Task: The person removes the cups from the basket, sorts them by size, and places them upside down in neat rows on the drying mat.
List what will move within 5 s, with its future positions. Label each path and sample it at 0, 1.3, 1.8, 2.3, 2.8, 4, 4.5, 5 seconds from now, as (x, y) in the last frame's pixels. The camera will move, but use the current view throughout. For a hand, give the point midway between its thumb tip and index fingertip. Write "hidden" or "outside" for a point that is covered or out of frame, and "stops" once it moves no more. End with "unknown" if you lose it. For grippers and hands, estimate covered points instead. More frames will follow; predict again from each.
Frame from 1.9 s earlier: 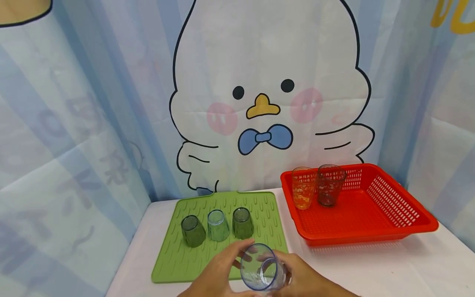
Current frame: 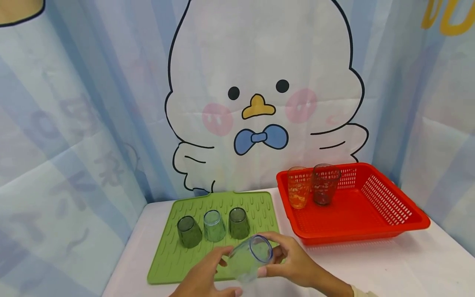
small clear blue cup: (250, 258) (255, 238) (257, 234) (260, 228) (262, 223) stops
left hand: (240, 264) (181, 261) stops
right hand: (257, 250) (257, 231) (257, 226) (259, 220) (261, 216) (266, 218) (270, 235) (284, 243)

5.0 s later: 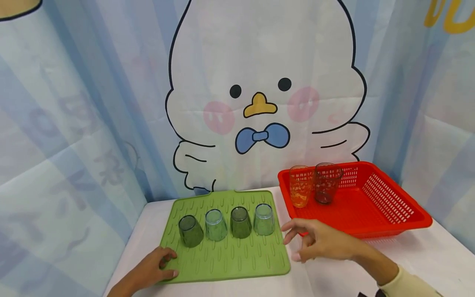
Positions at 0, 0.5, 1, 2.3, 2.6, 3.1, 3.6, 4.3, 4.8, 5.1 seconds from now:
tall smoky gray cup: (325, 184) (325, 184) (325, 184) (326, 183) (327, 183) (334, 176) (336, 174) (328, 196) (308, 226) (295, 240)
left hand: (180, 263) (180, 263) (180, 263) (182, 263) (181, 262) (182, 263) (181, 262) (201, 252) (236, 250) (254, 251)
right hand: (287, 242) (318, 191) (322, 165) (329, 174) (329, 174) (336, 167) (339, 166) (329, 195) (308, 223) (294, 238)

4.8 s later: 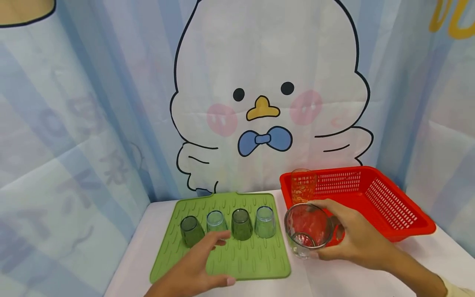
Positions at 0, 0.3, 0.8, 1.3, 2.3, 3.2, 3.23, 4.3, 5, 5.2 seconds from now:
tall smoky gray cup: (307, 229) (294, 243) (276, 263) (270, 265) (262, 256) (259, 254) (259, 255) (267, 253) (260, 257) (260, 260)
left hand: (235, 251) (253, 253) (267, 256) (269, 260) (262, 251) (252, 244) (252, 244) (245, 250) (246, 262) (245, 264)
right hand: (307, 226) (293, 241) (278, 259) (271, 263) (259, 269) (263, 266) (264, 265) (284, 248) (281, 246) (277, 246)

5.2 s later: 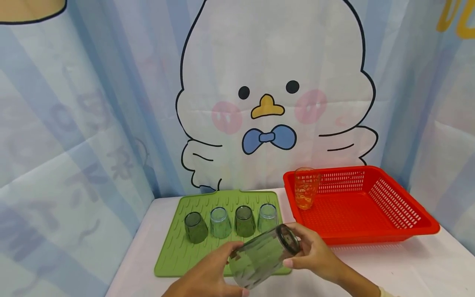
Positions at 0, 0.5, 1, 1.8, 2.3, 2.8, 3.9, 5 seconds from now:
tall smoky gray cup: (263, 256) (263, 256) (265, 257) (264, 252) (247, 241) (221, 236) (208, 241) (206, 242)
left hand: (249, 260) (238, 261) (208, 259) (185, 256) stops
right hand: (281, 243) (279, 243) (279, 242) (270, 237) (250, 226) (222, 223) (209, 226) (228, 221)

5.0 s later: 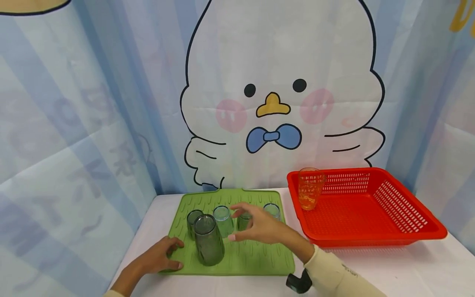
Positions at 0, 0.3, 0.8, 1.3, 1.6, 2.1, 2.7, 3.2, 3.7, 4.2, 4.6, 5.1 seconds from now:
tall amber cup: (309, 189) (309, 189) (309, 189) (309, 189) (311, 188) (311, 189) (313, 185) (319, 180) (325, 195) (309, 220) (292, 244) (281, 256)
left hand: (186, 255) (187, 254) (187, 255) (187, 255) (187, 255) (187, 255) (186, 255) (186, 254) (199, 268) (236, 257) (256, 252) (272, 256)
right hand: (231, 221) (261, 203) (300, 171) (312, 175) (313, 180) (313, 181) (315, 178) (322, 174) (328, 190) (308, 218) (289, 243) (278, 256)

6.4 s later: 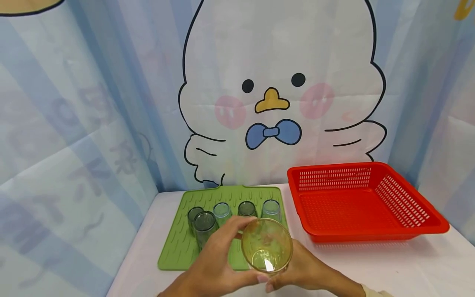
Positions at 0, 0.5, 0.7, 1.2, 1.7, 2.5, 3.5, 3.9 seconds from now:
left hand: (266, 245) (266, 247) (265, 246) (261, 245) (252, 241) (248, 246) (250, 256) (232, 262)
right hand: (263, 257) (258, 261) (258, 263) (261, 267) (277, 257) (296, 236) (287, 239) (286, 238)

